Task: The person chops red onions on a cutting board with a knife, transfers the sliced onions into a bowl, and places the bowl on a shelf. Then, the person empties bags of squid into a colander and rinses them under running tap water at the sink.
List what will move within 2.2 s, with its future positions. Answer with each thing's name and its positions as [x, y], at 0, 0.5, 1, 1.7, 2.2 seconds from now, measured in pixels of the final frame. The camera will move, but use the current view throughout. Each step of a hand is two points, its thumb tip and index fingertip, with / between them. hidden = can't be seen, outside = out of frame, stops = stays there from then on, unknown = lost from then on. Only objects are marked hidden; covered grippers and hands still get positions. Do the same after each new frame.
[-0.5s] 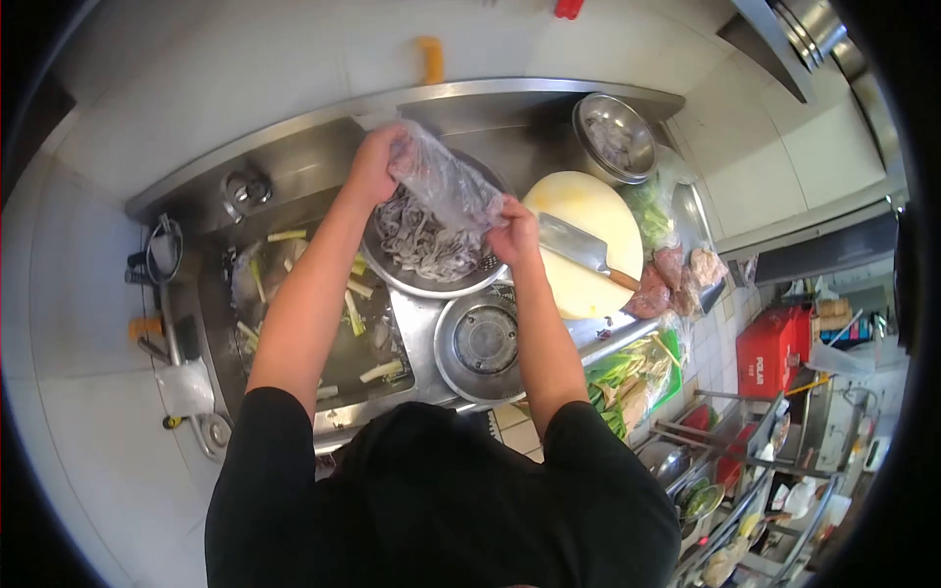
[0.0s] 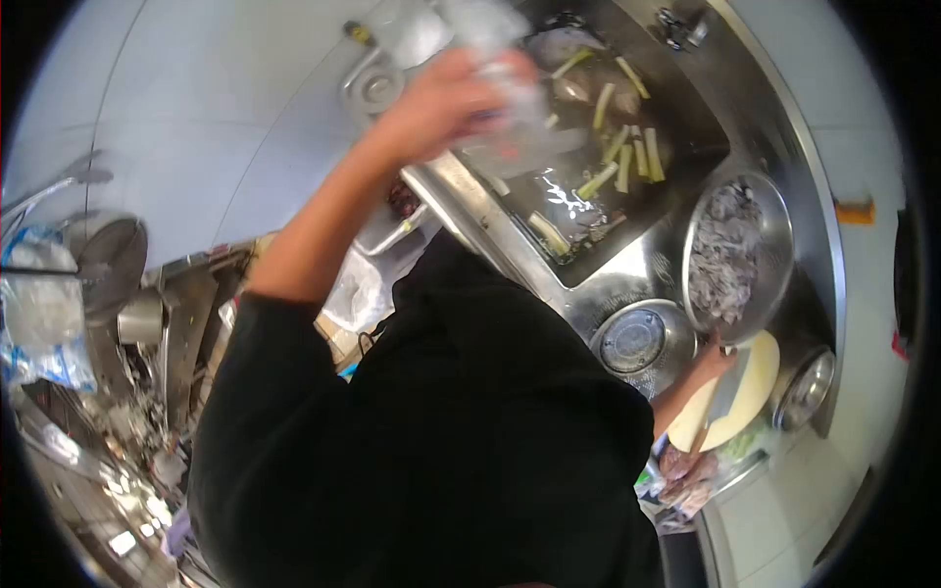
metal colander with squid: [737, 257] [734, 254] [737, 232] [734, 225] [737, 222]
chrome swivel faucet: [675, 28] [675, 28] [675, 28] [650, 16] [777, 107]
left hand: [502, 96]/[529, 83] [348, 226]/[339, 230] [659, 35]/[654, 37] [674, 20]/[665, 27] [762, 50]/[780, 78]
right hand: [718, 326]/[729, 338] [712, 325]/[710, 320] [711, 301]/[709, 297] [713, 292]/[709, 290] [718, 288]/[716, 288]

